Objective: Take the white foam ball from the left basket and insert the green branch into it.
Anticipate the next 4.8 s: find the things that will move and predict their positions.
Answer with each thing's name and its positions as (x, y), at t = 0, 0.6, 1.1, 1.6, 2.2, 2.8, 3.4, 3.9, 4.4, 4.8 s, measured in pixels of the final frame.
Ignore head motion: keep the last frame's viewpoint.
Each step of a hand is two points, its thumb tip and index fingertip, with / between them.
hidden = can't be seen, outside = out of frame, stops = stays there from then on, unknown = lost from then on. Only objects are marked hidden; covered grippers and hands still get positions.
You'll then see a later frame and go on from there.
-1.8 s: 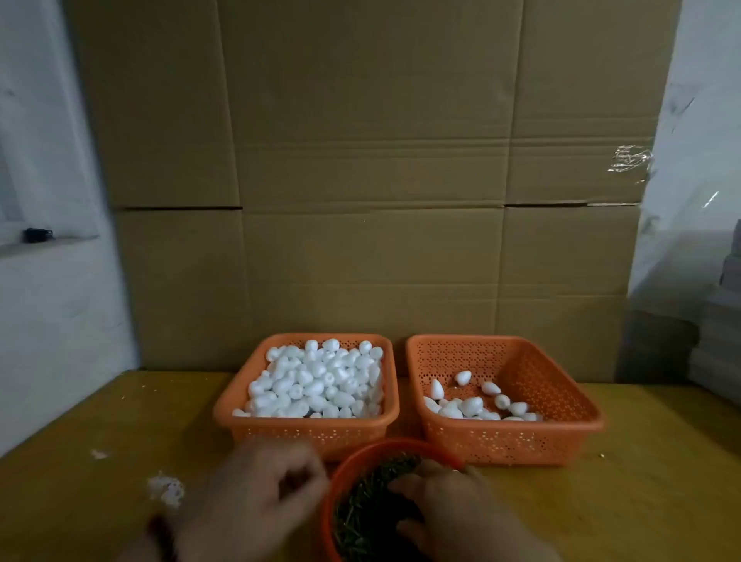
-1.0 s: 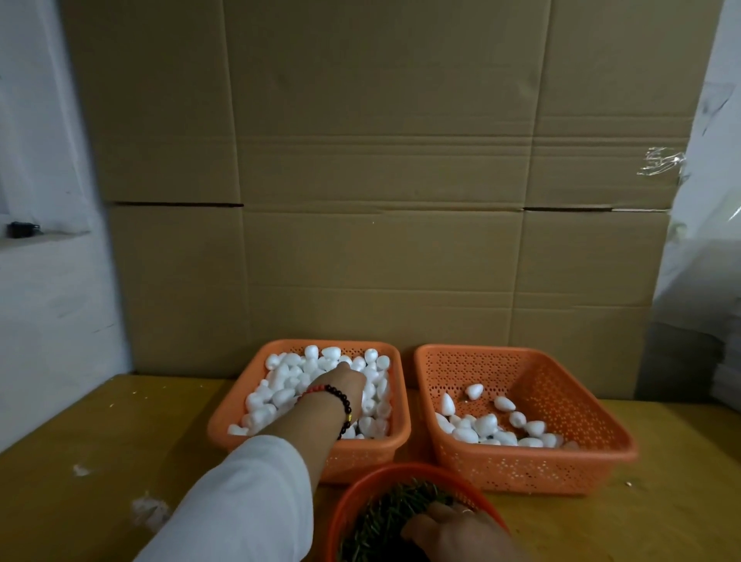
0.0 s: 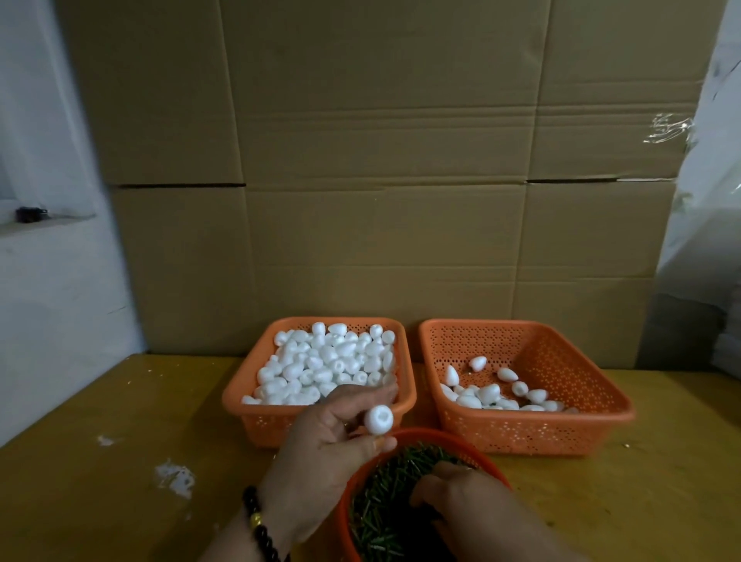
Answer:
white foam ball: (379, 419) (396, 420) (398, 419) (381, 421) (392, 430) (397, 433) (399, 428) (400, 428) (395, 427) (398, 420)
short green branch: hidden hidden hidden hidden (434, 454) (428, 439) (428, 431) (426, 428) stops
left hand: (392, 445)/(403, 389) (392, 427)/(406, 402) (392, 416)/(402, 409) (391, 441)/(394, 407) (393, 446)/(401, 418) (409, 456)/(407, 422) (404, 430)/(406, 425) (401, 424)/(411, 432) (411, 452)/(405, 418) (407, 438)/(406, 406)
right hand: (423, 501)/(396, 485) (432, 492)/(399, 481) (440, 491)/(405, 477) (451, 495)/(421, 474) (433, 467)/(441, 444) (433, 453)/(429, 439) (434, 449)/(436, 443) (438, 445)/(432, 432) (430, 450)/(426, 440) (428, 443)/(428, 441)

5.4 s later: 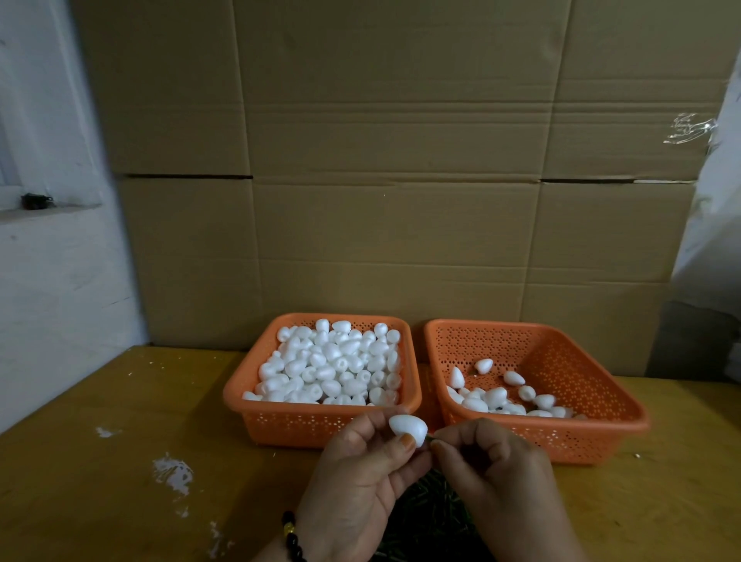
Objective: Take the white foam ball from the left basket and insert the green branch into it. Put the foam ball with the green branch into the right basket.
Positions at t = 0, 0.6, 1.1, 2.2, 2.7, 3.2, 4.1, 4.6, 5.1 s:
white foam ball: (409, 430) (411, 432) (411, 429) (408, 422) (435, 435) (507, 371) (507, 395) stops
short green branch: (431, 438) (430, 441) (423, 447) (412, 438) (440, 428) (487, 366) hidden hidden hidden
left hand: (419, 447)/(419, 416) (422, 451)/(420, 421) (424, 451)/(419, 408) (406, 430)/(417, 398) (432, 442)/(460, 428) (435, 461)/(439, 449) (366, 387)/(394, 376) (390, 388)/(392, 387) (392, 354)/(394, 332)
right hand: (432, 457)/(433, 454) (433, 457)/(433, 455) (424, 467)/(429, 434) (441, 448)/(423, 426) (422, 457)/(422, 417) (499, 372)/(500, 353) (400, 527)/(380, 497) (407, 520)/(389, 525) (416, 544)/(403, 549)

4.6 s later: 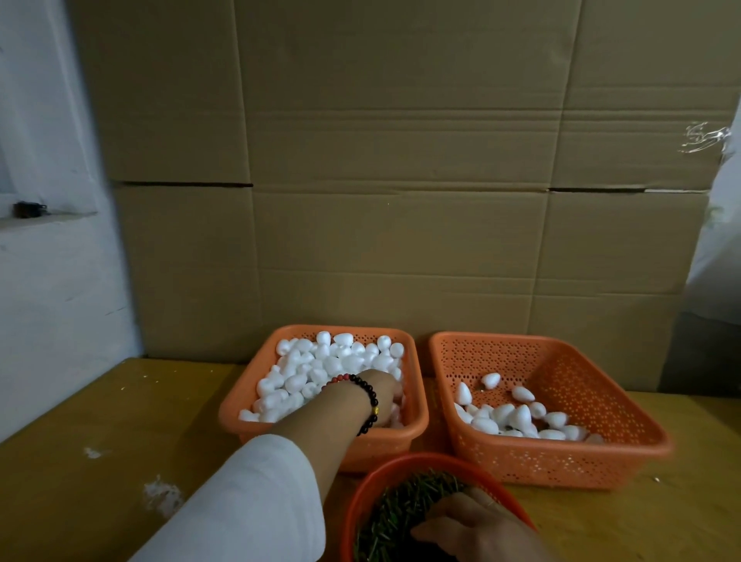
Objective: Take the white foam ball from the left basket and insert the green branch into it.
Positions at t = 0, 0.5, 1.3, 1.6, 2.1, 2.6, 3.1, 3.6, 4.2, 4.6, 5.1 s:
white foam ball: hidden (392, 364) hidden hidden hidden hidden (421, 436) (416, 434) (434, 450) (437, 455) (438, 459)
short green branch: hidden hidden hidden hidden hidden hidden hidden (471, 473) (470, 448) (466, 458) (464, 465)
left hand: (395, 406)/(396, 404) (398, 372)/(400, 348) unknown
right hand: (417, 559)/outside outside unknown

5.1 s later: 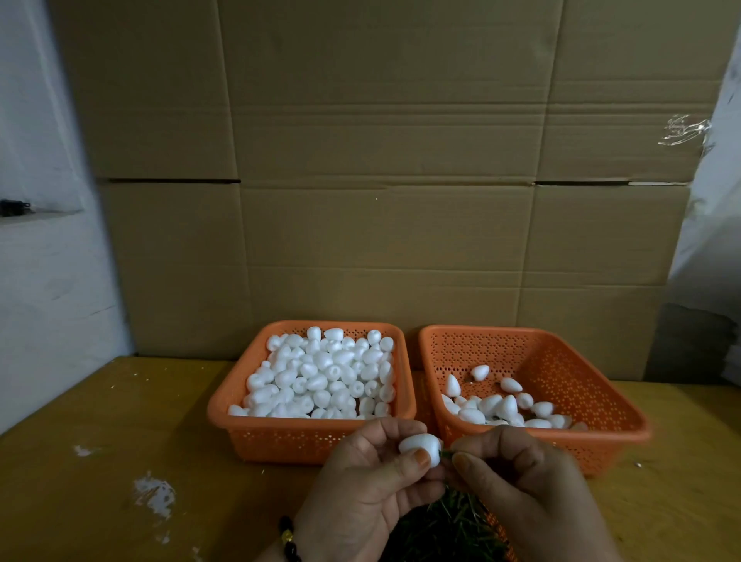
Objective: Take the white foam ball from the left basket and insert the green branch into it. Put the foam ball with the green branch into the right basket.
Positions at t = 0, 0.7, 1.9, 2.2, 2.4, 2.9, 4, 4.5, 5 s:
white foam ball: (421, 448) (423, 453) (409, 427) (410, 429) (429, 447) (508, 400) (536, 422) stops
short green branch: (447, 453) (447, 457) (429, 439) (422, 428) (442, 441) (516, 393) hidden hidden hidden
left hand: (438, 478)/(435, 441) (442, 483)/(439, 446) (428, 446)/(426, 418) (415, 434)/(431, 423) (449, 462)/(462, 448) (466, 501)/(457, 474) (307, 412)/(296, 401) unknown
right hand: (450, 469)/(443, 450) (448, 472)/(444, 455) (436, 506)/(435, 438) (436, 497)/(439, 436) (430, 497)/(439, 443) (496, 413)/(503, 392) (404, 544)/(382, 490) unknown

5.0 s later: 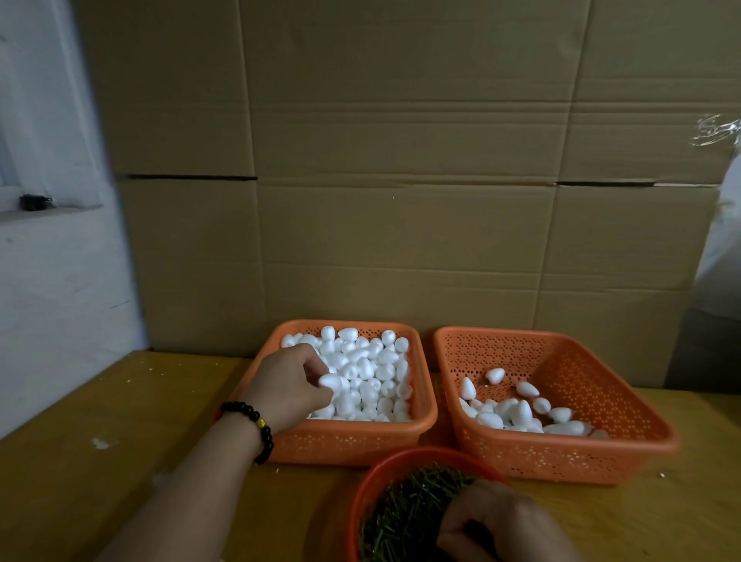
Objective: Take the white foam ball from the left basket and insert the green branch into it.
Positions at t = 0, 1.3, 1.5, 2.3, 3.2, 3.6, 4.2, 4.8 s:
white foam ball: hidden (413, 424) (420, 433) (430, 424) (441, 439) (440, 436) (452, 451) (455, 453)
short green branch: hidden (463, 494) (459, 479) (464, 468) (478, 445) (475, 448) (477, 458) (479, 461)

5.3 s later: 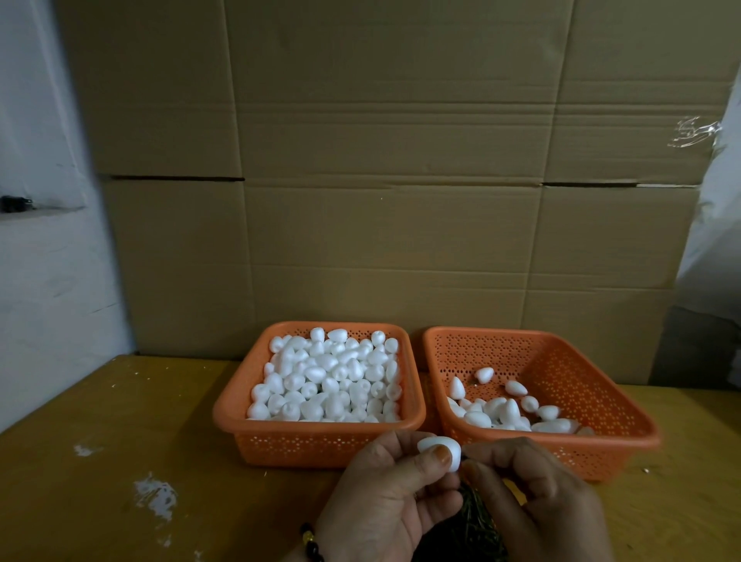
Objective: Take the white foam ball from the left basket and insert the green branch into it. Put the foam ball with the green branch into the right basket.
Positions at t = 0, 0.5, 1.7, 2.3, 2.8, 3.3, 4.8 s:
white foam ball: (441, 452) (445, 451) (446, 460) (547, 400) (563, 426) stops
left hand: (463, 477)/(454, 450) (460, 468)/(461, 448) (462, 499)/(458, 453) (384, 420)/(389, 410) (322, 397)/(343, 377) unknown
right hand: (457, 468)/(461, 459) (464, 474)/(467, 449) (443, 493)/(453, 444) (537, 399)/(553, 393) (427, 549)/(425, 526) unknown

